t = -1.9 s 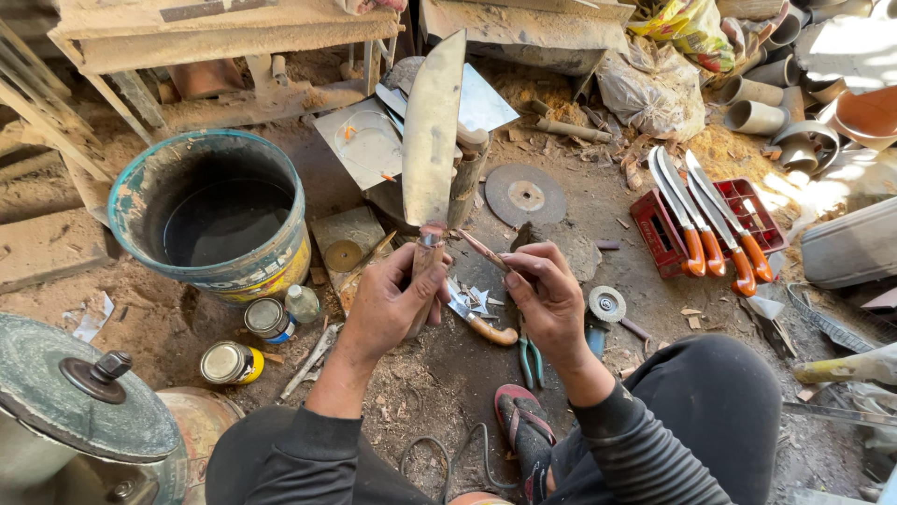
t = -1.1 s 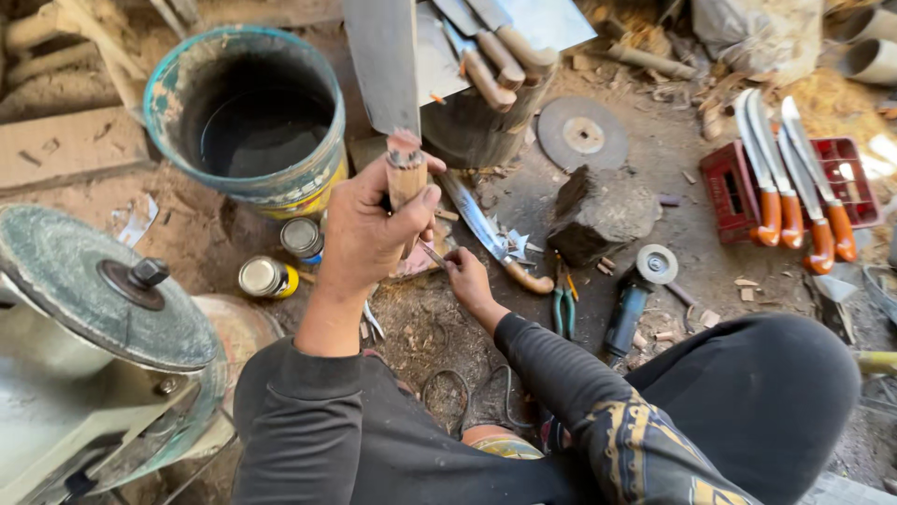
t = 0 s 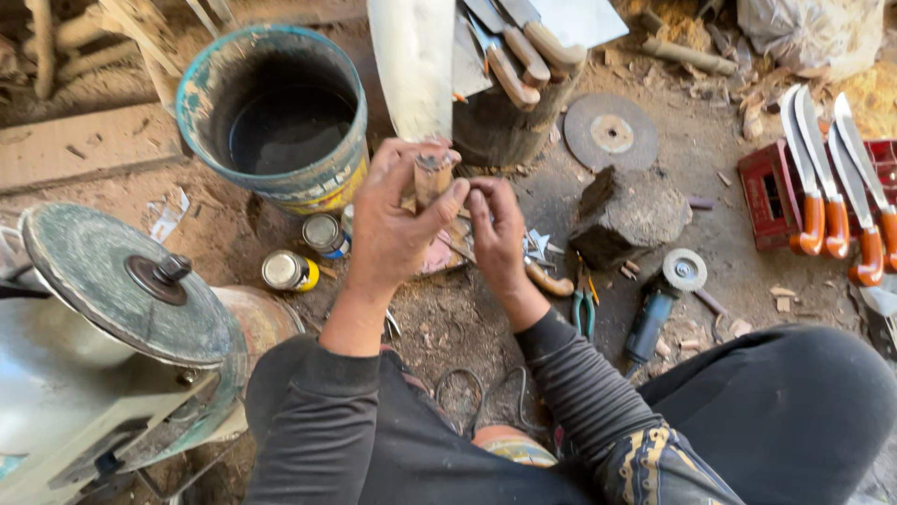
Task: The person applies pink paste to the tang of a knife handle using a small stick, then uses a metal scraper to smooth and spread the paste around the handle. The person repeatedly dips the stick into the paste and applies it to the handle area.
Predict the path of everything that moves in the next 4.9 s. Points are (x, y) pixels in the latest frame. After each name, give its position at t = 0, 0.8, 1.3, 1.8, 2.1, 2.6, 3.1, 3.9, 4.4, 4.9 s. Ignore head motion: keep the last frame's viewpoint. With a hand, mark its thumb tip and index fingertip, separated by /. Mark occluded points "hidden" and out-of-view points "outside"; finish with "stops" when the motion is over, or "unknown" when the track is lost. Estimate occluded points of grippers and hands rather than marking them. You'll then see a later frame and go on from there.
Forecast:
large knife with unfinished wooden handle: (421, 105) (415, 107) (433, 107) (440, 108) (445, 108) (457, 107) (463, 109) (469, 85) (523, 148) (534, 153)
small flat stick coated in pink paste: (457, 248) (462, 239) (472, 241) (477, 238) hidden hidden hidden hidden (486, 287) (486, 287)
left hand: (462, 185)/(451, 157) (462, 190)/(448, 158) (476, 192)/(460, 161) (477, 193)/(465, 162) (481, 195)/(468, 162) (488, 197)/(477, 161) (490, 200)/(482, 163) (496, 209)/(485, 170) (483, 256)/(483, 209) (496, 258)/(481, 209)
right hand: (472, 200)/(472, 190) (475, 250)/(468, 234) (485, 248)/(471, 230) (493, 260)/(472, 232) (492, 251)/(475, 232) (486, 254)/(481, 249) (490, 258)/(475, 248) (488, 224)/(463, 191) (507, 261)/(472, 258) (512, 253)/(482, 234)

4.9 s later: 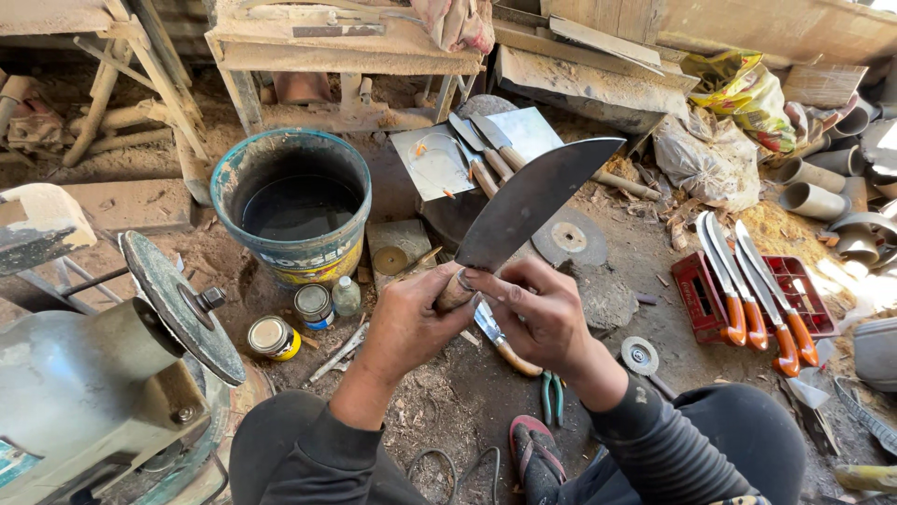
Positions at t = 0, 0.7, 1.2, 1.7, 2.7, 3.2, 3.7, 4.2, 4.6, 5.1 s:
large knife with unfinished wooden handle: (505, 227) (499, 226) (507, 231) (510, 232) (519, 234) (485, 207) (432, 194) (432, 204) (433, 221) (404, 282)
left hand: (478, 302)/(468, 265) (486, 306)/(480, 276) (499, 305)/(491, 276) (502, 307)/(493, 266) (503, 310)/(491, 279) (500, 300)/(487, 260) (465, 290)/(465, 279) (455, 299)/(474, 279) (465, 301)/(470, 253) (337, 138)/(368, 152)
right hand: (490, 294)/(471, 272) (498, 302)/(484, 280) (512, 319)/(508, 283) (519, 317)/(510, 278) (525, 306)/(498, 280) (523, 300)/(517, 275) (494, 301)/(489, 268) (489, 288)/(487, 254) (479, 320)/(452, 305) (452, 359)/(422, 342)

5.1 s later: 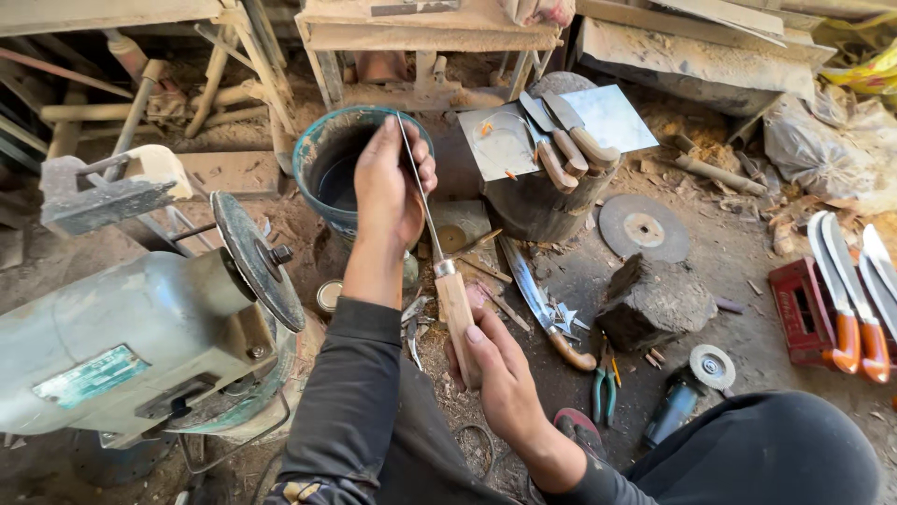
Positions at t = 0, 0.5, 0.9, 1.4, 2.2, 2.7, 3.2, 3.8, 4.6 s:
large knife with unfinished wooden handle: (437, 252) (457, 241) (459, 247) (466, 282) (483, 312) (696, 285) (735, 255) (567, 264) (507, 257)
left hand: (386, 114)/(414, 128) (406, 158)/(425, 170) (406, 154)/(426, 175) (400, 149)/(421, 165) (446, 192)/(471, 222) (681, 234)/(682, 174) (585, 201)/(572, 158) (585, 192)/(582, 201) (471, 170)/(501, 184)
right hand: (474, 328)/(450, 310) (539, 298)/(478, 301) (538, 303)/(487, 298) (504, 348)/(474, 357) (487, 366)/(487, 354) (724, 250)/(730, 264) (742, 229)/(739, 244) (571, 290)/(582, 267) (576, 310)/(522, 332)

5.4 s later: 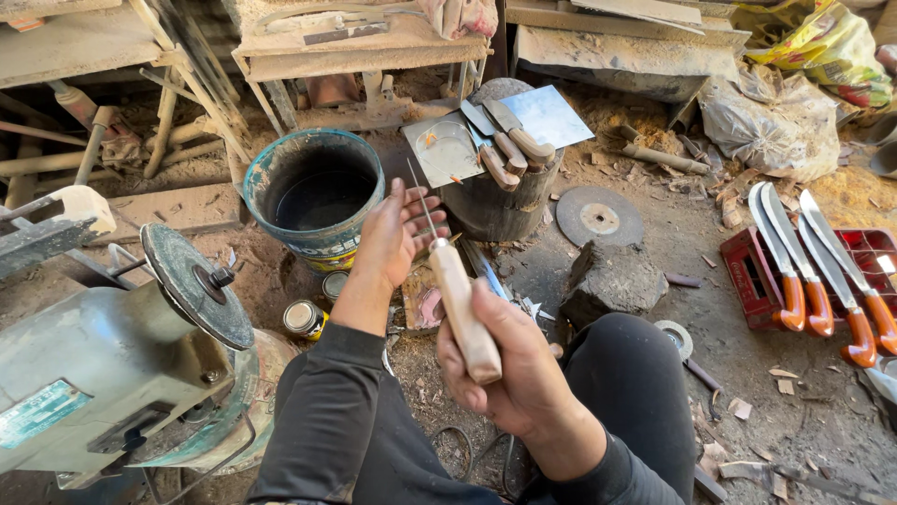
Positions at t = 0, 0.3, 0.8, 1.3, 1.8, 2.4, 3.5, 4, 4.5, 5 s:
large knife with unfinished wooden handle: (437, 244) (409, 256) (403, 231) (404, 228) (404, 249) (424, 202) (509, 181) (509, 179) (520, 185) (520, 195)
left hand: (394, 182)/(423, 194) (375, 182)/(389, 186) (374, 182)/(392, 188) (374, 185)/(391, 191) (371, 179)/(386, 191) (384, 189)/(432, 198) (489, 269)/(492, 249) (492, 265)/(494, 243) (493, 258)/(487, 232) (491, 252)/(476, 231)
right hand: (484, 287)/(445, 316) (414, 341)/(425, 308) (446, 276)/(410, 284) (453, 269)/(416, 277) (435, 282)/(403, 305) (460, 233)/(420, 256) (511, 253)/(492, 230) (510, 262)/(499, 233) (504, 266)/(497, 231) (494, 275)/(499, 228)

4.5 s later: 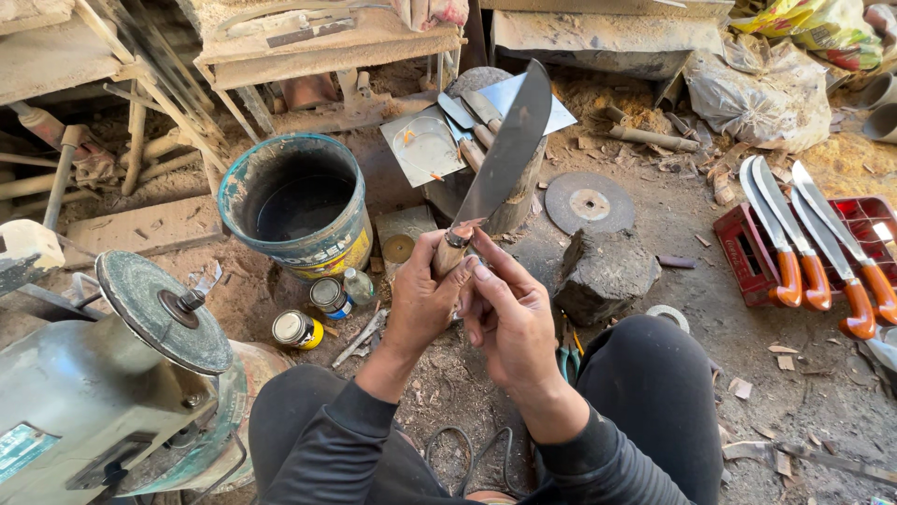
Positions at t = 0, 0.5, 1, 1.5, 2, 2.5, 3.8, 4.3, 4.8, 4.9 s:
large knife with unfinished wooden handle: (493, 182) (493, 194) (490, 198) (270, 161) (238, 122) (251, 129) (521, 205) (516, 209) (500, 200) (503, 201)
left hand: (470, 261)/(462, 234) (467, 256)/(450, 234) (459, 264)/(448, 236) (289, 234)/(293, 214) (264, 198)/(256, 190) (276, 205)/(273, 195) (493, 289)/(486, 278) (490, 291)/(483, 285) (479, 288)/(479, 274) (482, 288)/(479, 277)
right hand: (480, 271)/(472, 234) (470, 281)/(472, 231) (477, 272)/(472, 228) (447, 239)/(450, 216) (326, 211)/(326, 205) (356, 314)/(344, 295) (494, 304)/(495, 246) (482, 313)/(471, 260) (489, 320)/(481, 269) (486, 316)/(481, 262)

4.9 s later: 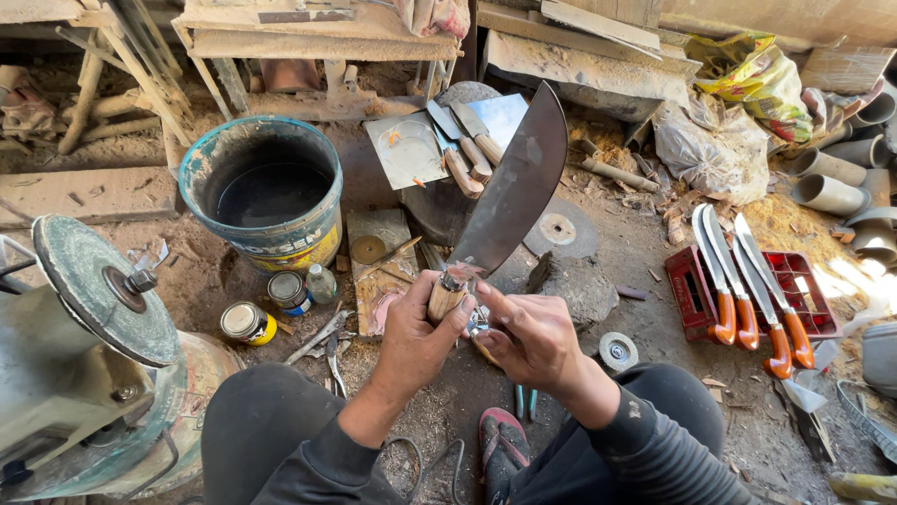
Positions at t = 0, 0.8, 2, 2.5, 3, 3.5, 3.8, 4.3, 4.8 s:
large knife with unfinished wooden handle: (500, 217) (295, 193) (306, 175) (395, 183) (435, 188) (436, 191) (441, 197) (423, 200) (417, 209)
small flat stick coated in pink paste: hidden (398, 309) (369, 292) (384, 244) (420, 242) (430, 247) (429, 253) (433, 257) (425, 257)
left hand: (470, 302)/(467, 290) (314, 259)/(300, 234) (279, 238)/(301, 223) (360, 263)/(379, 250) (388, 268)/(401, 250) (373, 264)/(407, 250) (381, 270)/(406, 255) (400, 274)/(409, 250) (420, 275)/(395, 248)
right hand: (475, 332)/(481, 277) (418, 324)/(422, 317) (400, 308)/(401, 312) (450, 273)/(442, 254) (472, 274)/(466, 251) (482, 281)/(475, 260) (473, 283)/(467, 261) (478, 288)/(474, 266) (482, 292)/(473, 269)

